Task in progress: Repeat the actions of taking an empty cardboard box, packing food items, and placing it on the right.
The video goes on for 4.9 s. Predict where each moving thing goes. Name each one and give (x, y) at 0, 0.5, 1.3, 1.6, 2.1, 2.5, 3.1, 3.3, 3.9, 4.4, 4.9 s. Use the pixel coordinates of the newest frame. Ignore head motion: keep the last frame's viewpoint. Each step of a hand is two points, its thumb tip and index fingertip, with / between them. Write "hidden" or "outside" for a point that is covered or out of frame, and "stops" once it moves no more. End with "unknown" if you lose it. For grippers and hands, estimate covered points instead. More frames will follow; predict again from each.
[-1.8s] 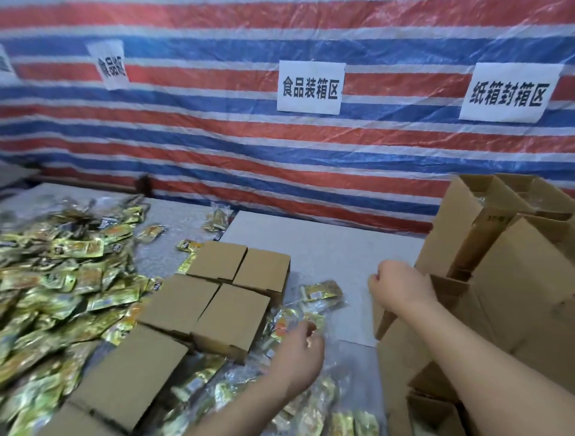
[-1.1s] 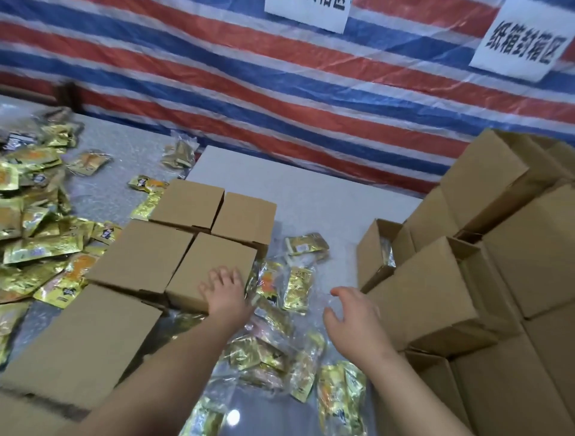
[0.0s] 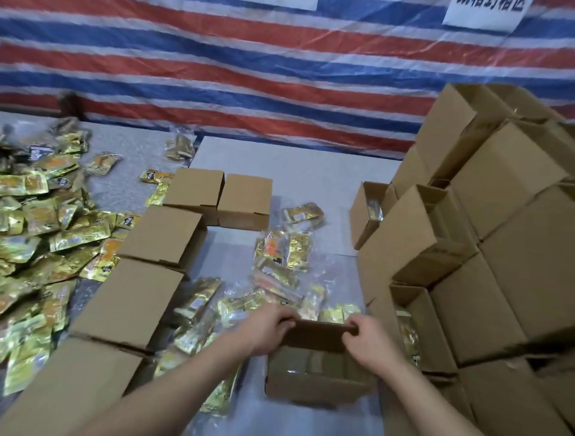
small brown cardboard box: (318, 364) (306, 411) (337, 379) (337, 379) hidden hidden hidden hidden (305, 420) (306, 401) (303, 406)
clear bag of gold snack packets: (340, 314) (340, 314) (344, 337) (347, 334) (334, 223) (337, 209) (359, 261) (365, 279) (302, 373) (282, 390) (283, 398)
left hand: (293, 317)/(299, 319) (295, 364)/(296, 360) (344, 332)/(361, 332) (347, 322)/(349, 321) (356, 221)/(344, 215) (350, 171)/(380, 186) (341, 228)/(353, 244) (298, 280)/(302, 289) (269, 368)/(278, 361) (275, 350)/(273, 368) (277, 354)/(274, 371)
right hand: (344, 335)/(347, 339) (332, 383)/(334, 385) (375, 326)/(379, 321) (384, 324)/(383, 315) (381, 241)/(396, 229) (331, 175)/(336, 170) (337, 256)/(349, 242) (346, 277)/(353, 252) (314, 405)/(313, 389) (285, 411)/(279, 398) (272, 408)/(268, 414)

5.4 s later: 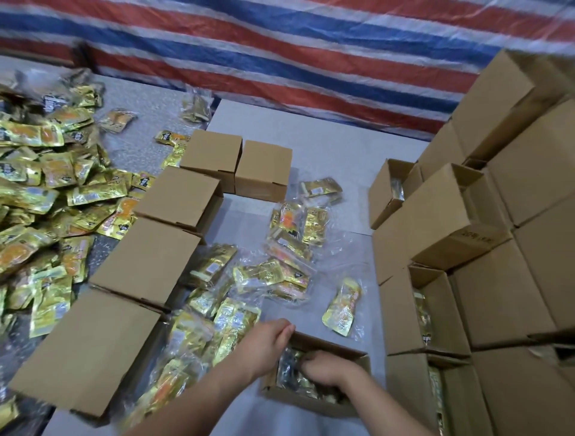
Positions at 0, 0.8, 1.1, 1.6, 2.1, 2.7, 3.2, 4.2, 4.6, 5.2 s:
small brown cardboard box: (315, 375) (341, 356) (341, 356) (341, 356) (341, 356) (320, 375) (318, 371) (318, 372) (320, 374) (324, 354)
clear bag of gold snack packets: (298, 374) (313, 377) (313, 377) (313, 377) (313, 377) (313, 377) hidden hidden hidden hidden
clear bag of gold snack packets: (342, 307) (348, 304) (352, 301) (423, 222) (429, 171) (322, 309) (292, 363) (301, 370) (313, 369) (322, 351)
left hand: (293, 322)/(288, 338) (365, 315)/(345, 290) (355, 320)/(344, 277) (424, 259)/(413, 229) (429, 176)/(398, 154) (290, 324)/(293, 312) (286, 323)/(289, 333) (286, 326)/(291, 333) (288, 322)/(292, 333) (330, 345)/(313, 334)
right hand: (302, 365)/(302, 378) (423, 273)/(412, 268) (432, 283)/(425, 282) (450, 222)/(436, 201) (454, 162)/(371, 157) (326, 325)/(338, 337) (284, 378)/(287, 359) (303, 363)/(303, 375) (328, 344)/(321, 320) (350, 344)/(346, 348)

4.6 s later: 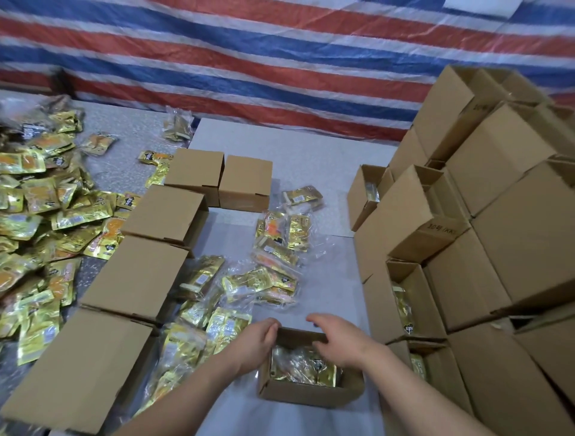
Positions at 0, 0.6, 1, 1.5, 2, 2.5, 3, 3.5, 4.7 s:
small brown cardboard box: (310, 369) (305, 346) (355, 289) (412, 271) (407, 272) (405, 271) (414, 281) (439, 285) (439, 285)
small brown cardboard box: (79, 371) (79, 371) (79, 371) (79, 371) (79, 371) (79, 371) (79, 371) (79, 371) (70, 359)
clear bag of gold snack packets: (304, 366) (310, 347) (375, 293) (455, 276) (453, 264) (448, 260) (446, 268) (445, 276) (445, 276)
left hand: (277, 323)/(282, 333) (317, 340)/(301, 332) (355, 282)/(352, 268) (438, 265)/(438, 272) (449, 276)/(446, 285) (455, 264)/(435, 271) (393, 242)/(386, 253) (260, 245)/(259, 260) (62, 329)/(78, 299)
right hand: (316, 340)/(308, 319) (336, 339)/(333, 342) (404, 289)/(409, 296) (479, 276)/(493, 255) (467, 268)/(464, 257) (464, 266)/(460, 255) (426, 256)/(427, 250) (326, 241)/(327, 230) (141, 299)/(146, 263)

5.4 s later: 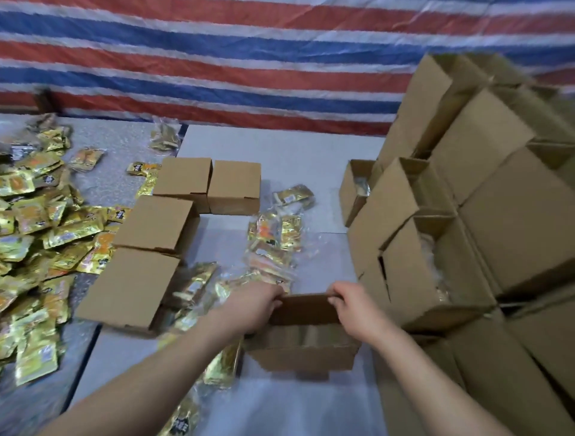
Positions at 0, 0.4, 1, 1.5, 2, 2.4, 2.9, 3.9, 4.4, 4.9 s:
small brown cardboard box: (304, 333) (309, 362) (308, 360) (308, 360) (308, 360) (308, 360) (308, 360) (308, 368) (314, 368) (313, 363)
clear bag of gold snack packets: (222, 361) (222, 361) (224, 340) (224, 341) (224, 274) (301, 199) (353, 199) (282, 356) (285, 367) (288, 364)
left hand: (279, 298)/(277, 297) (295, 325)/(288, 326) (248, 353)/(211, 318) (231, 352)/(211, 317) (241, 272)/(220, 243) (305, 179)/(292, 156) (341, 164)/(339, 150) (265, 326)/(274, 337) (274, 332)/(279, 337) (271, 330)/(274, 339)
right hand: (331, 299)/(328, 303) (336, 338)/(332, 335) (313, 307)/(315, 295) (320, 316)/(321, 308) (286, 258)/(280, 259) (341, 174)/(283, 178) (333, 205)/(330, 178) (297, 370)/(282, 356) (288, 375)/(285, 364) (290, 365)/(288, 376)

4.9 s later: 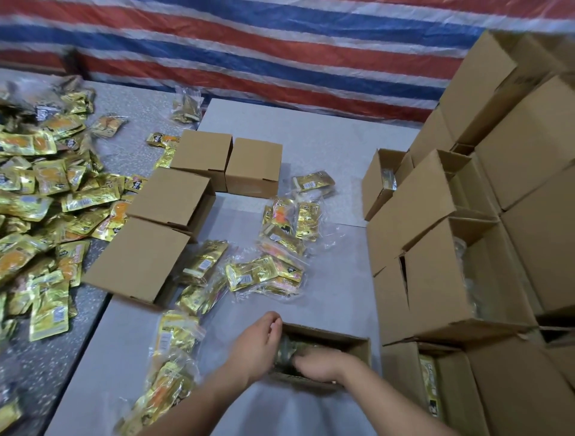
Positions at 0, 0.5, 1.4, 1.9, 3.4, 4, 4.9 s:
clear bag of gold snack packets: (292, 354) (298, 353) (311, 363) (311, 363) (311, 363) hidden hidden
clear bag of gold and orange snack packets: (160, 397) (160, 397) (147, 412) (66, 416) hidden (303, 376) (303, 352)
left hand: (278, 318)/(280, 327) (279, 316)/(282, 326) (186, 412)/(161, 363) (196, 353)/(170, 322) (314, 210)/(328, 223) (281, 324)/(283, 329) (280, 315)/(283, 325)
right hand: (294, 355)/(291, 365) (306, 345)/(304, 355) (295, 294)/(290, 293) (284, 282)/(274, 282) (396, 254)/(392, 222) (310, 385)/(301, 333) (303, 357)/(316, 373)

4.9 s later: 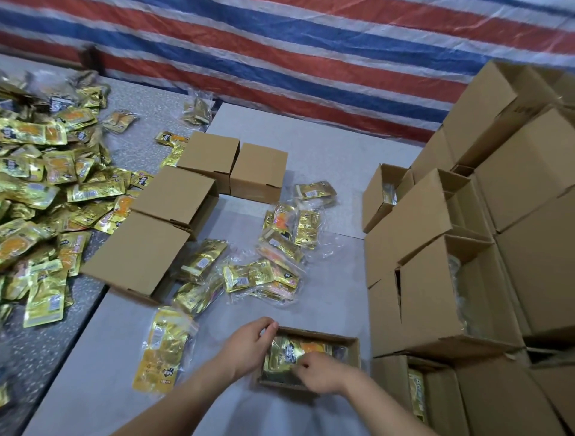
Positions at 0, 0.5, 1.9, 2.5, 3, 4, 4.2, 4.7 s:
small brown cardboard box: (309, 361) (309, 357) (313, 364) (326, 331) (537, 144) (520, 168) (520, 168) (533, 165)
clear bag of gold and orange snack packets: (296, 354) (295, 352) (312, 356) (323, 326) (527, 139) (520, 153) (520, 152) (538, 142)
left hand: (274, 321)/(276, 330) (273, 316)/(277, 327) (305, 340)/(264, 324) (325, 326)/(321, 303) (496, 126)/(513, 128) (516, 136)/(485, 142) (531, 126)/(489, 140) (478, 93)/(451, 110)
right hand: (294, 364)/(305, 381) (283, 348)/(281, 362) (347, 349)/(336, 339) (344, 329)/(339, 324) (564, 140)/outside (547, 154)/(553, 143) (554, 153)/(559, 141) (567, 83)/outside

